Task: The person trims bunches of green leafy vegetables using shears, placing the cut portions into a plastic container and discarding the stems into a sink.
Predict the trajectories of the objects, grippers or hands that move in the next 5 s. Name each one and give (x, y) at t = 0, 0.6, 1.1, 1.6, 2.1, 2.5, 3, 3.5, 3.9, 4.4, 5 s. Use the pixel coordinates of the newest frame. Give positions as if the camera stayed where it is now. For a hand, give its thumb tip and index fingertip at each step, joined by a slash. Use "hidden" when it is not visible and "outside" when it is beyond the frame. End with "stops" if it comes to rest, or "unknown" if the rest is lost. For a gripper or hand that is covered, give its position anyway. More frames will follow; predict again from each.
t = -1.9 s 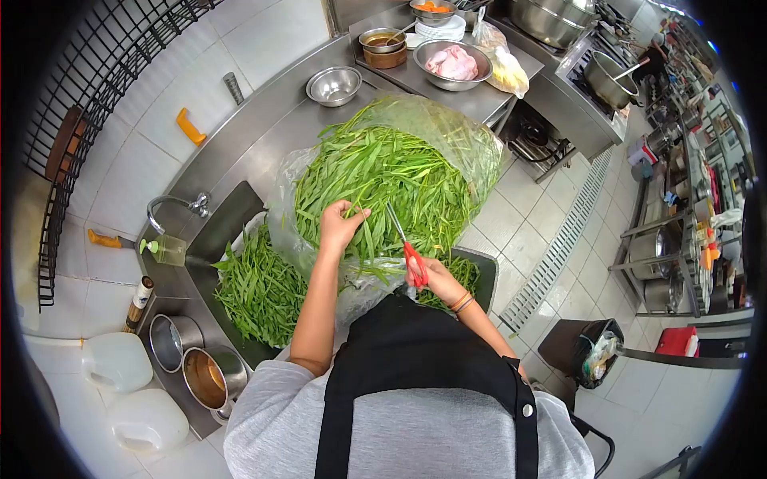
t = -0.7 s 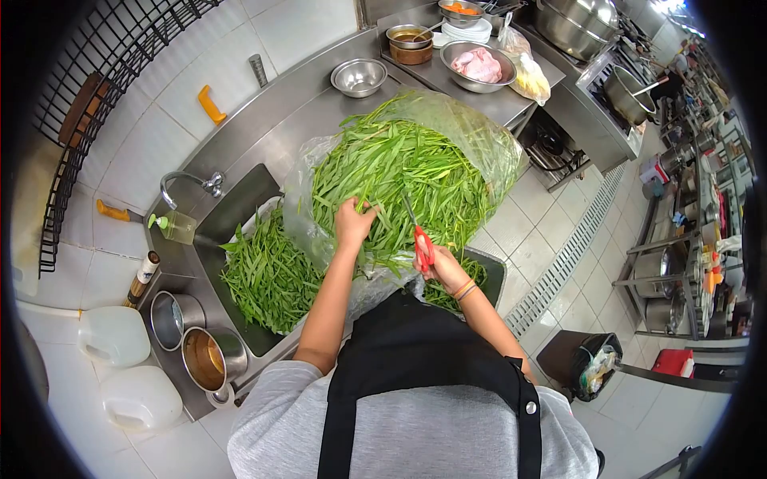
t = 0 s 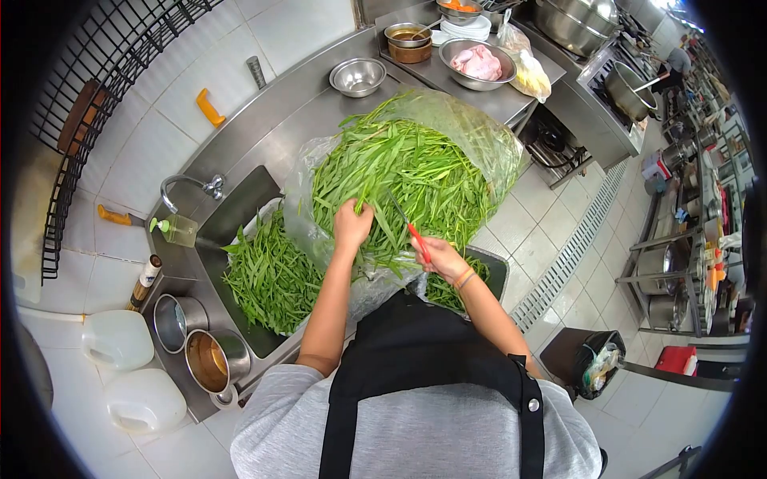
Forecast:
red-handled scissors: (411, 228) (445, 238) (439, 233) (432, 222) (449, 242) (450, 253) (456, 245) (486, 269) (532, 257) (525, 278) (459, 247)
handful of leafy greens: (375, 232) (397, 227) (391, 229) (394, 234) (320, 230) (261, 258) hidden hidden hidden hidden hidden
handful of green stems: hidden hidden hidden hidden hidden hidden hidden (398, 204) (447, 253) hidden hidden
left hand: (375, 210)/(365, 212) (413, 211)/(399, 202) (402, 204)/(397, 204) (408, 211)/(402, 210) (312, 204)/(311, 201) (248, 248)/(243, 249) (424, 182)/(409, 167) (374, 211)/(362, 199) (398, 260)/(395, 244) (453, 193)/(441, 188) (404, 180)/(402, 186)
right hand: (415, 238)/(421, 255) (450, 245)/(444, 265) (445, 237)/(438, 259) (436, 224)/(436, 249) (454, 250)/(451, 270) (454, 261)/(451, 280) (455, 255)/(452, 273) (483, 278)/(479, 294) (524, 270)/(517, 276) (516, 290)/(511, 301) (454, 264)/(463, 278)

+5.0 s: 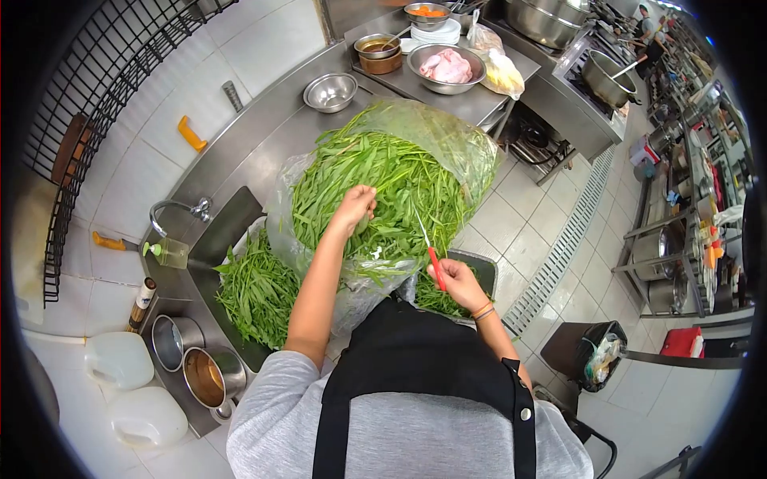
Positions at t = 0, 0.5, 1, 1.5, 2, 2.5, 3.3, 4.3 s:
red-handled scissors: (431, 251) (404, 241) (409, 238) (392, 245) (386, 238) (393, 158) (468, 256) (465, 280)
small bunch of leafy greens: hidden hidden hidden (343, 245) (329, 265) (236, 266) hidden hidden
few green stems: hidden hidden hidden hidden hidden (413, 176) (479, 251) hidden
left hand: (375, 190)/(374, 196) (391, 230)/(383, 230) (285, 189)/(272, 188) (354, 224)/(347, 224) (338, 245)/(332, 244) (247, 271)/(229, 264) (360, 201)/(338, 183) (372, 196)/(370, 187)
right hand: (427, 269)/(438, 282) (409, 246)/(412, 270) (409, 243)/(417, 265) (397, 248)/(403, 273) (387, 249)/(398, 263) (383, 182)/(411, 177) (469, 272)/(482, 270) (465, 300)/(477, 297)

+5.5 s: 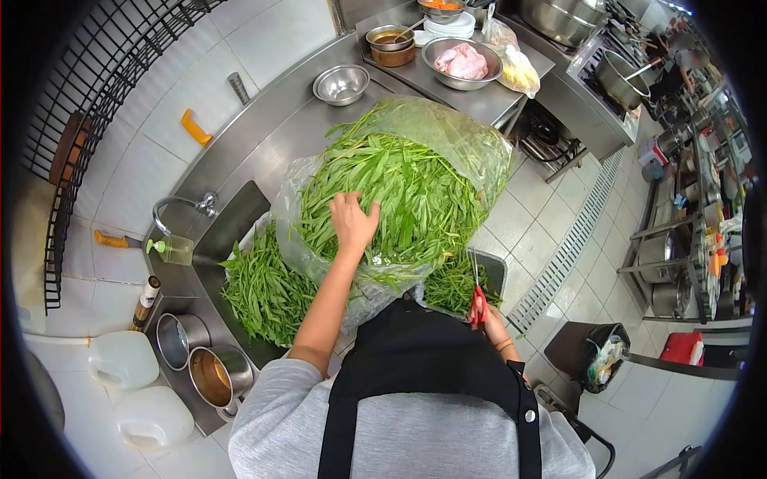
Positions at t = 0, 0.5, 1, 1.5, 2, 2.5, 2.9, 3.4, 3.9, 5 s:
red-handled scissors: (477, 289) (462, 274) (437, 250) (416, 238) (422, 262) (410, 269) (416, 269) (429, 245) (434, 259) (477, 303)
large bunch of leafy greens: (360, 204) (342, 202) (355, 218) hidden hidden hidden hidden hidden hidden hidden
leafy green sprigs: hidden hidden hidden (364, 202) (359, 258) (368, 262) (364, 265) (310, 257) hidden hidden
bunch of long green stalks: hidden hidden hidden hidden hidden hidden hidden hidden (381, 220) (422, 274)
left hand: (366, 202)/(359, 194) (359, 216)/(346, 209) (367, 202)/(359, 195) (365, 206)/(353, 202) (367, 231)/(366, 228) (371, 254)/(363, 253) (367, 256)/(360, 255) (296, 229)/(291, 231) (390, 223)/(386, 212) (428, 283)/(435, 274)
right hand: (479, 296)/(473, 314) (460, 289)/(458, 300) (434, 266)/(437, 280) (425, 243)/(420, 269) (429, 270)/(427, 292) (413, 278)/(419, 299) (423, 276)/(428, 299) (427, 247)/(426, 273) (441, 264)/(437, 291) (473, 314)/(475, 327)

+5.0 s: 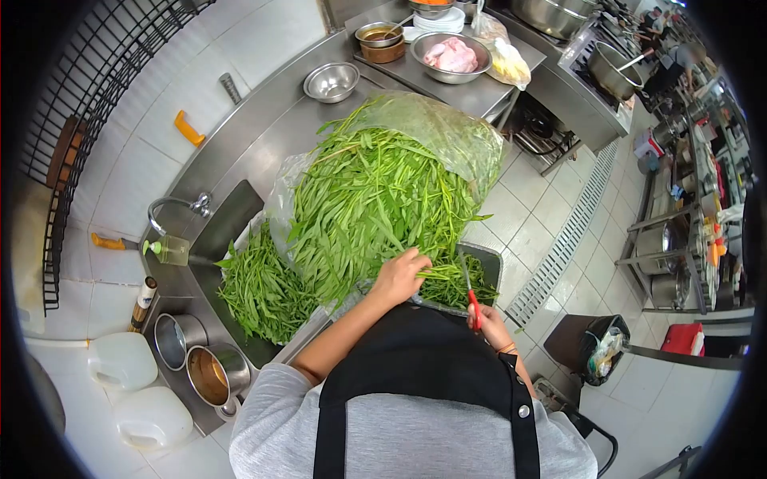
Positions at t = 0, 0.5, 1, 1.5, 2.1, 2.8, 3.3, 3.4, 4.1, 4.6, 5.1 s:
red-handled scissors: (471, 295) (441, 193) (472, 272) (462, 266) (472, 307) (468, 281) (462, 269) (459, 273) (469, 269) (431, 262) (398, 232)
bunch of long green stalks: (413, 266) (250, 251) hidden hidden hidden hidden hidden hidden hidden hidden hidden
thin green stalk: hidden hidden hidden (389, 200) (443, 274) hidden hidden hidden hidden hidden hidden
left hand: (420, 275)/(427, 266) (228, 246)/(223, 247) (349, 203)/(346, 194) (380, 202)/(381, 192) (433, 280)/(440, 276) (407, 177)/(404, 169) (419, 236)/(414, 233) (427, 248)/(422, 244) (347, 227)/(338, 215) (382, 210)/(369, 209) (343, 220)/(334, 210)
right hand: (467, 306)/(470, 319) (448, 211)/(458, 208) (469, 290)/(481, 288) (460, 286)/(474, 285) (468, 316)/(471, 328) (463, 294)/(470, 308) (468, 279)/(459, 300) (464, 284)/(460, 302) (465, 282)/(472, 298) (427, 279)/(440, 291) (396, 244)/(411, 262)

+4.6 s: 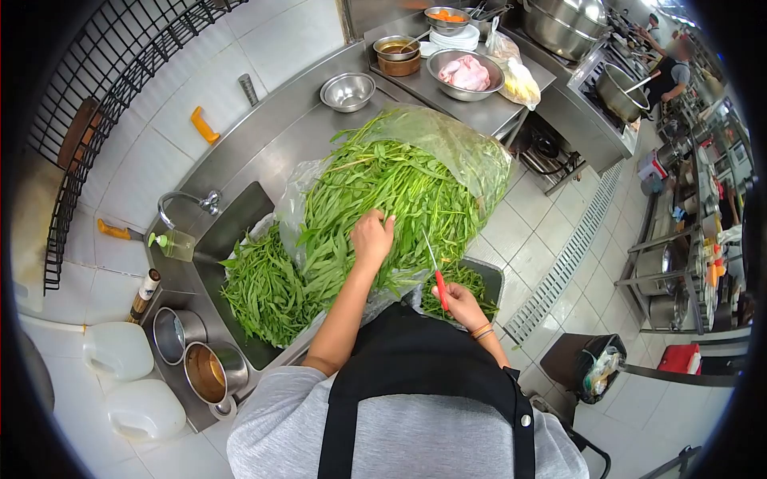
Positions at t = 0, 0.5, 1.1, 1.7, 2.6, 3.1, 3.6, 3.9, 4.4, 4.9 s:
red-handled scissors: (437, 273) (407, 243) (399, 256) (417, 257) (405, 258) (416, 268) (406, 267) (414, 246) (408, 184) (468, 283)
handful of leafy greens: hidden (346, 235) (338, 237) (338, 239) (362, 249) (376, 257) (372, 260) (243, 262) hidden hidden
left hand: (392, 220)/(380, 218) (355, 227)/(347, 217) (338, 228)/(338, 217) (344, 228)/(333, 224) (372, 246)/(367, 241) (387, 255)/(379, 251) (379, 255)/(373, 251) (255, 261)/(249, 260) (336, 227)/(325, 213) (364, 197)/(358, 193)
right hand: (433, 289)/(445, 302) (405, 254)/(418, 272) (405, 267)/(406, 283) (425, 268)/(426, 285) (406, 267)/(412, 285) (418, 278)/(425, 295) (408, 280)/(417, 292) (414, 263)/(419, 275) (415, 207)/(427, 201) (474, 296)/(483, 292)

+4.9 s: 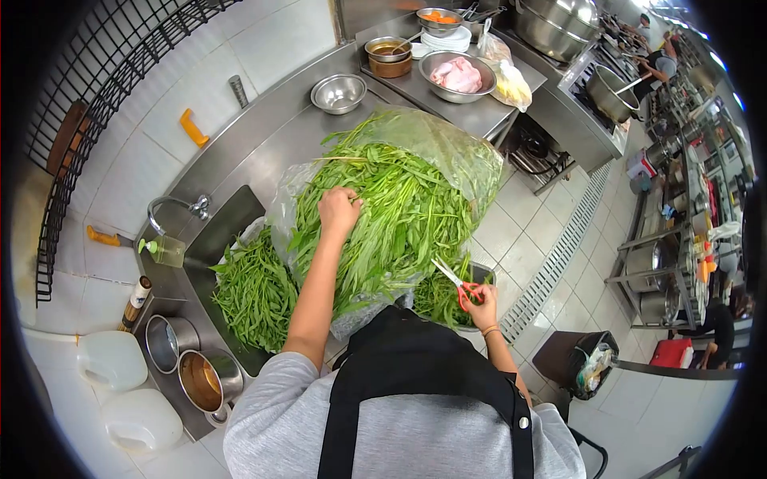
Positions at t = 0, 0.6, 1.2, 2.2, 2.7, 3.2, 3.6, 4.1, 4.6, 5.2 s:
red-handled scissors: (461, 285) (459, 272) (399, 246) (407, 249) (417, 258) (391, 258) (433, 245) (413, 232) (422, 234) (421, 214)
handful of leafy greens: hidden hidden (340, 229) (354, 222) (341, 216) (327, 239) (367, 236) (358, 235) (339, 236) (370, 250)
left hand: (357, 201)/(350, 196) (333, 211)/(330, 208) (344, 221)/(337, 217) (359, 214)/(347, 209) (355, 210)/(352, 203) (335, 222)/(325, 214) (388, 217)/(370, 213) (370, 224)/(361, 224) (340, 217)/(329, 213) (393, 243)/(380, 243)
right hand: (467, 298)/(477, 294) (456, 288)/(470, 289) (398, 255)/(412, 269) (404, 258)/(414, 275) (419, 269)/(422, 284) (394, 274)/(405, 282) (433, 255)/(433, 271) (416, 236)/(421, 260) (416, 250)/(427, 261) (405, 231)/(418, 229)

